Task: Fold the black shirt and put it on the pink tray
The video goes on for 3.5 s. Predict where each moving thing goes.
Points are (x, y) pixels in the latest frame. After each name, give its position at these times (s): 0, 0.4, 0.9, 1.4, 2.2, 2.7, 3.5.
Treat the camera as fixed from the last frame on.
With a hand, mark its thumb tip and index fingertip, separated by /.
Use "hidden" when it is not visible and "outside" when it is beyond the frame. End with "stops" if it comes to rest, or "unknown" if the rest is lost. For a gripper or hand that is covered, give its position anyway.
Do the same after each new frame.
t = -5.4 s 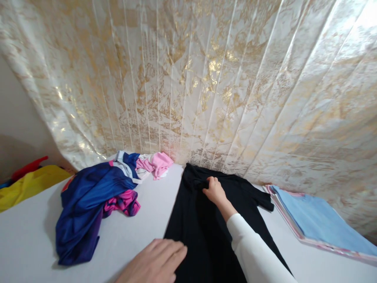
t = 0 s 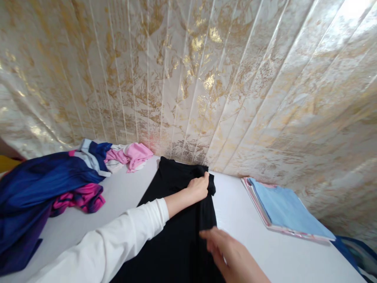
black shirt: (176, 220) (173, 228) (173, 237) (171, 236) (175, 204) stops
left hand: (209, 190)/(207, 181) (200, 211)/(209, 198) outside outside (170, 186)/(170, 174) (194, 255)/(202, 255) (205, 256)/(205, 254)
right hand: (217, 235)/(198, 229) (211, 216)/(203, 205) (205, 226)/(201, 209) (197, 226)/(200, 206) (194, 178)/(193, 170) (225, 272)/(214, 258) (232, 272)/(218, 258)

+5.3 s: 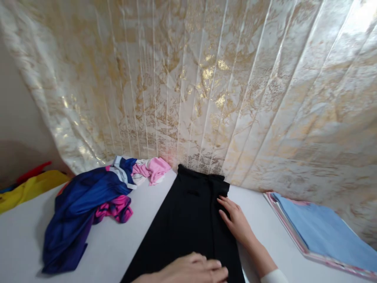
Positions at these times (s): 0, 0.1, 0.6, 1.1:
left hand: outside (206, 276)/(217, 267) (176, 262)/(189, 232) (171, 267)/(177, 233)
right hand: (221, 210)/(217, 200) (217, 218)/(215, 205) (206, 250)/(206, 223) (208, 281)/(210, 248)

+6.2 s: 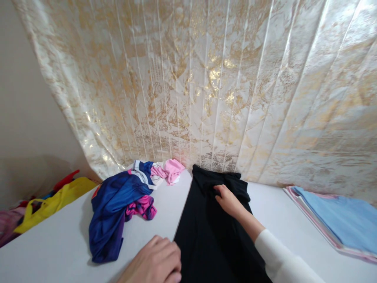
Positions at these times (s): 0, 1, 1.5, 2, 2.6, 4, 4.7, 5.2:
black shirt: (217, 219) (221, 221) (222, 222) (220, 226) (221, 226) (223, 232) (223, 233) (220, 225)
left hand: (180, 268)/(180, 272) (198, 197)/(202, 190) (201, 201)/(202, 191) outside/(178, 269) (161, 278)/(176, 278) (167, 281)/outside outside (185, 220)/(196, 212)
right hand: (218, 196)/(213, 189) (226, 260)/(209, 243) (196, 280)/(182, 255) (192, 281)/(182, 277) (196, 274)/(184, 275) outside outside outside

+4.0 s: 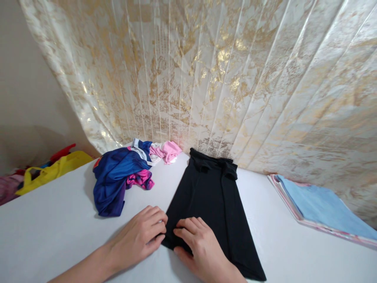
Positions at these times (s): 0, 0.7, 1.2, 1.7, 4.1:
left hand: (162, 231)/(165, 237) (157, 235)/(164, 241) (179, 191)/(189, 186) (193, 179)/(197, 172) (226, 188)/(230, 180)
right hand: (178, 248)/(171, 235) (182, 243)/(175, 246) (168, 239)/(172, 244) (208, 215)/(199, 215) (255, 254)/(243, 243)

